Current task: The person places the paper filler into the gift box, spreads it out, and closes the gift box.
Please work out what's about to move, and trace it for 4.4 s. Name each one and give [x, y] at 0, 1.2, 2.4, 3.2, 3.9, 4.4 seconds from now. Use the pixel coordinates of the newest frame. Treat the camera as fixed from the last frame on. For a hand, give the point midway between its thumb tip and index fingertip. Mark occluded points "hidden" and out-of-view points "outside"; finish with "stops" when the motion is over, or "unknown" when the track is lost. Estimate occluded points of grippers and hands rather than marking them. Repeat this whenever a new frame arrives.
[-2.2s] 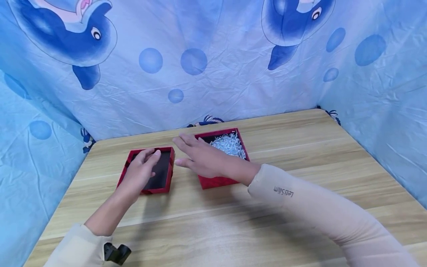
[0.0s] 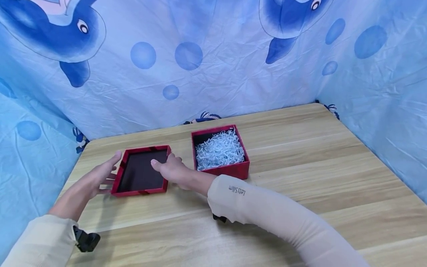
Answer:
red gift box lid with ribbon bow: [142, 171] [143, 171] [141, 144] [165, 125] [192, 116] [205, 113]
left hand: [110, 162] [114, 164] [114, 138] [136, 121] [162, 115] [175, 113]
right hand: [157, 159] [152, 166] [154, 137] [188, 117] [215, 109] [229, 107]

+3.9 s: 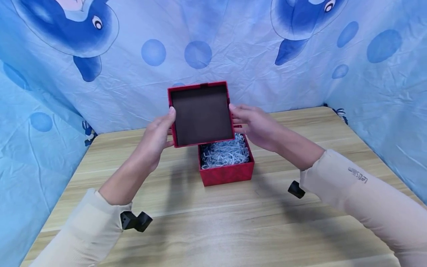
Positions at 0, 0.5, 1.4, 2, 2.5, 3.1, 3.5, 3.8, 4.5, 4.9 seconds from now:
red gift box lid with ribbon bow: [201, 114] [213, 112] [216, 107] [220, 109] [220, 114] [224, 123] [225, 124] [225, 126] [225, 132] [225, 135]
left hand: [170, 112] [183, 110] [179, 108] [183, 111] [181, 121] [187, 138] [187, 141] [188, 143] [189, 149] [190, 153]
right hand: [222, 109] [237, 107] [250, 99] [252, 98] [252, 108] [253, 129] [253, 134] [252, 136] [251, 143] [251, 147]

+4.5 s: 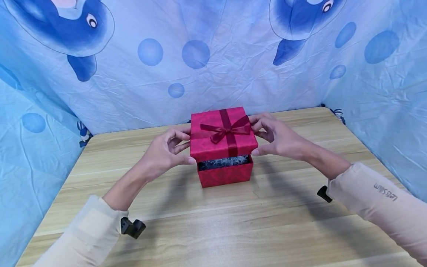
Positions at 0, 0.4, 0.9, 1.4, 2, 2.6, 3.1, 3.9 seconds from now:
red gift box lid with ribbon bow: [223, 133] [223, 137] [224, 141] [224, 143] [223, 147] [223, 148] stops
left hand: [187, 150] [188, 154] [189, 158] [191, 159] [192, 164] [192, 167] stops
right hand: [249, 144] [250, 149] [250, 153] [248, 155] [247, 158] [247, 162] stops

